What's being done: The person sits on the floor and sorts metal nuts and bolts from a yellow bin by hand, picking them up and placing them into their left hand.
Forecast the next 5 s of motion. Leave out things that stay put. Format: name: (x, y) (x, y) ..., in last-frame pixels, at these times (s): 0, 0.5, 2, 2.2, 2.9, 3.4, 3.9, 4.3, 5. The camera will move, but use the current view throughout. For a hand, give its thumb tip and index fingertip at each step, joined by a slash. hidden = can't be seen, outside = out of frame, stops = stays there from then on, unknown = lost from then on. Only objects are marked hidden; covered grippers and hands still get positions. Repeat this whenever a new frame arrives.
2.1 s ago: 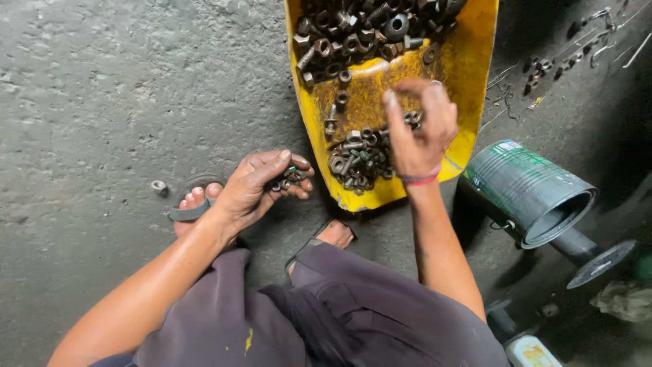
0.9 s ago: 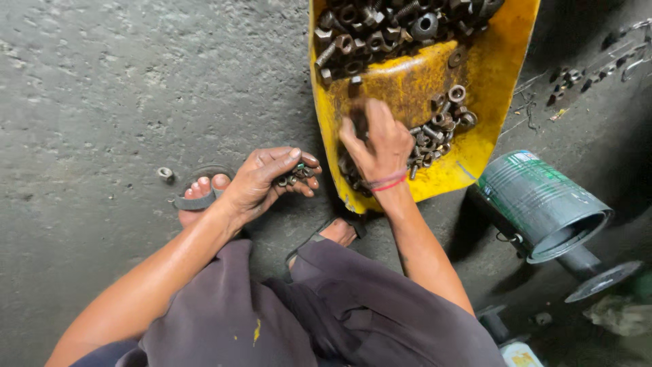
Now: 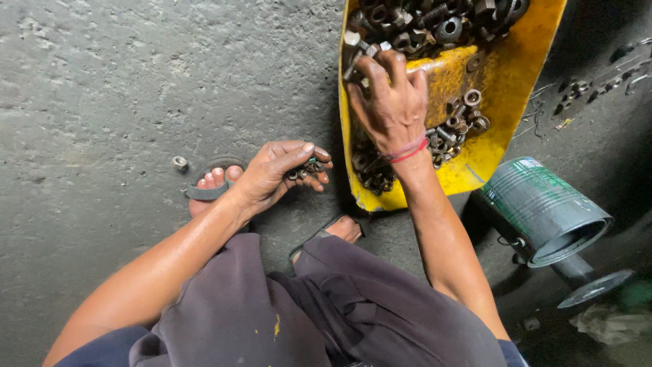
handful of small metal nuts: (305, 168) (307, 167) (304, 162) (305, 160) (310, 149) (316, 150) (310, 156) (297, 152) (304, 150)
small steel nut: hidden hidden (358, 53) (358, 59) (343, 137) (361, 142) hidden hidden hidden
left hand: (308, 147)/(324, 159) (309, 147)/(326, 159) (308, 140)/(325, 152) (307, 139)/(325, 150) (305, 120)/(333, 130) (314, 128)/(337, 134) (306, 129)/(328, 142) (296, 123)/(318, 136) (301, 125)/(322, 137)
right hand: (357, 85)/(363, 68) (359, 89)/(371, 47) (357, 65)/(373, 50) (362, 66)/(373, 58) (351, 143)/(355, 133) (368, 146)/(366, 134) (371, 103)/(378, 95) (362, 127)/(378, 110) (401, 93)/(419, 86)

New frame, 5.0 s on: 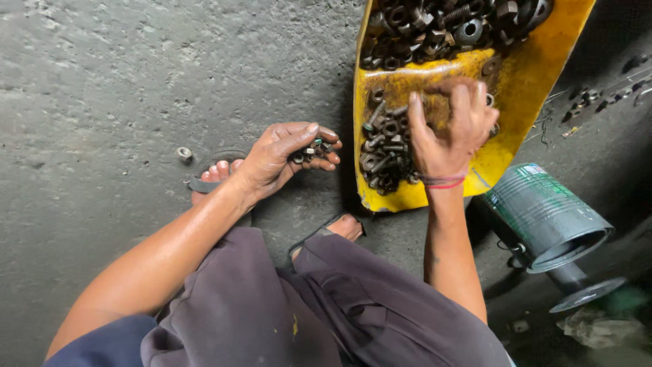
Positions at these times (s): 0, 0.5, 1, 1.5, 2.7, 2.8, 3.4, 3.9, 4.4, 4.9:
dark domed metal cap: (490, 129) (490, 129) (490, 129) hidden hidden hidden hidden (481, 142) hidden hidden
left hand: (313, 126)/(333, 139) (310, 127)/(330, 138) (307, 128)/(327, 139) (312, 127)/(329, 137) (310, 123)/(326, 132) (307, 122)/(323, 131) (308, 124)/(323, 132) (306, 122)/(321, 131) (303, 120)/(320, 128) (301, 121)/(317, 130)
right hand: (415, 99)/(434, 92) (427, 122)/(439, 124) (418, 141)/(441, 143) (486, 77)/(507, 63) (491, 84)/(519, 78) (483, 91)/(503, 86) (488, 95)/(516, 78) (464, 136)/(467, 142) (445, 132)/(459, 133) (482, 111)/(493, 115)

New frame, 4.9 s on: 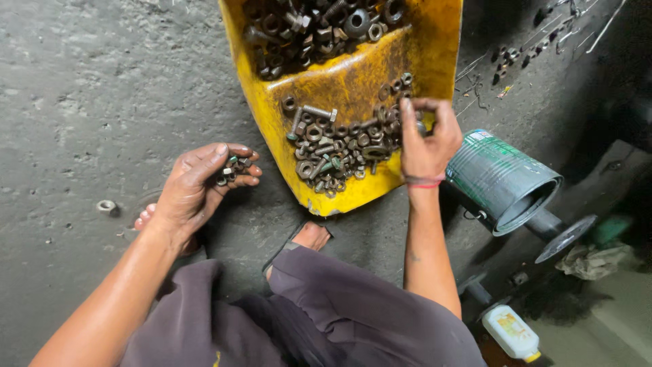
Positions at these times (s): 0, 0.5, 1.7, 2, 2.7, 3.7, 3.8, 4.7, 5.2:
handful of small metal nuts: (233, 169) (236, 168) (258, 180) (263, 190) (261, 188) (261, 180) (262, 180) (257, 186) (252, 182)
small dark hex nut: hidden hidden (337, 160) (308, 168) (306, 176) hidden hidden hidden hidden
small greenish nut: (406, 79) (406, 79) (406, 79) (406, 79) (406, 79) (370, 112) (323, 152) hidden hidden
left hand: (222, 149)/(245, 153) (225, 149)/(247, 151) (248, 155)/(278, 162) (253, 172)/(284, 174) (254, 166)/(285, 170) (254, 161)/(281, 157) (257, 163)/(283, 157) (251, 170)/(274, 167) (247, 167)/(270, 164)
right hand: (404, 98)/(416, 99) (396, 85)/(415, 68) (338, 171)/(347, 154) (311, 174)/(314, 160) (311, 188)/(315, 176) (370, 118)/(380, 111) (332, 162)/(342, 147) (385, 28)/outside (402, 86)/(418, 82)

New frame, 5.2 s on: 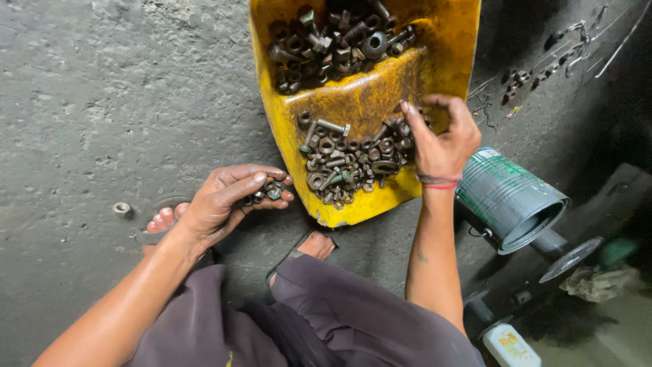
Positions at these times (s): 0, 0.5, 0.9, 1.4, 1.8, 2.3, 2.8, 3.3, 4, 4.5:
handful of small metal nuts: (264, 192) (265, 192) (268, 192) (336, 171) (336, 199) (338, 188) (344, 172) (344, 196) (345, 190) (346, 180)
small rusty nut: hidden hidden (416, 69) (393, 152) hidden hidden hidden hidden hidden hidden
small shiny hex nut: hidden hidden hidden hidden (408, 43) (411, 68) (379, 157) hidden hidden hidden
dark steel hex nut: hidden hidden hidden hidden hidden hidden hidden hidden (409, 63) (379, 168)
left hand: (260, 177)/(281, 175) (261, 178)/(282, 176) (262, 178)/(285, 174) (328, 145)/(351, 144) (339, 177)/(359, 185) (334, 167)/(357, 172) (339, 142)/(365, 151) (350, 172)/(367, 185) (346, 165)/(367, 177) (342, 155)/(367, 158)
right hand: (413, 104)/(429, 101) (409, 51)/(423, 29) (411, 73)/(428, 54) (394, 161)/(400, 148) (398, 48)/(417, 25) (420, 60)/(430, 51) (391, 146)/(403, 141) (384, 56)/(419, 23) (404, 67)/(422, 54) (390, 161)/(387, 151)

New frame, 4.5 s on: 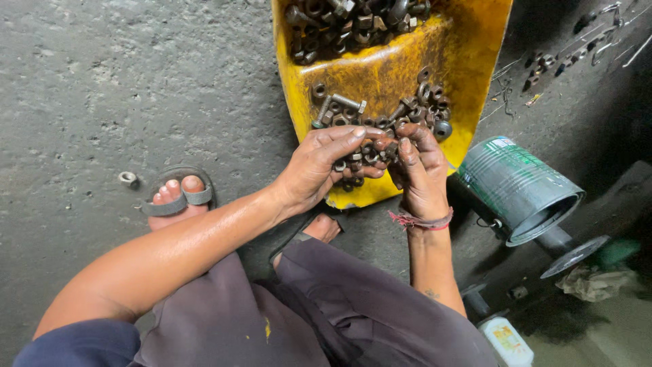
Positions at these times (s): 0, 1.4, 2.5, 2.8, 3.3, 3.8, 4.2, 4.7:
handful of small metal nuts: (359, 158) (360, 172) (355, 180) (356, 173) (353, 170) (356, 173) stops
dark steel hex nut: (392, 148) (378, 162) (386, 166) (427, 154) (436, 136) hidden hidden hidden
left hand: (357, 131)/(382, 136) (368, 146)/(385, 155) (373, 167)/(383, 163) (361, 139)/(388, 156) (355, 136)/(382, 153) (360, 152)/(380, 157) stops
right hand: (405, 141)/(402, 131) (377, 171)/(394, 166) (384, 178)/(408, 162) (422, 159)/(440, 152) (432, 140)/(450, 135) (421, 23)/(443, 0) (422, 59)/(440, 53) (370, 37)/outside

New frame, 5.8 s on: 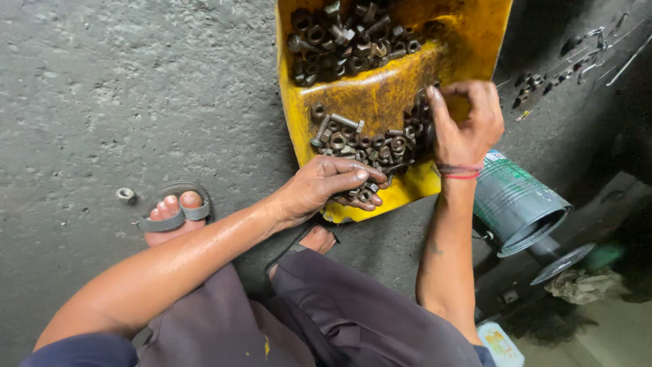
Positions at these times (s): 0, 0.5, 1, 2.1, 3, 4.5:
right hand: (435, 90)/(449, 91) (411, 58)/(421, 47) (419, 101)/(424, 87) (418, 73)/(435, 63) (441, 40)/(458, 36) (427, 34)/(448, 26)

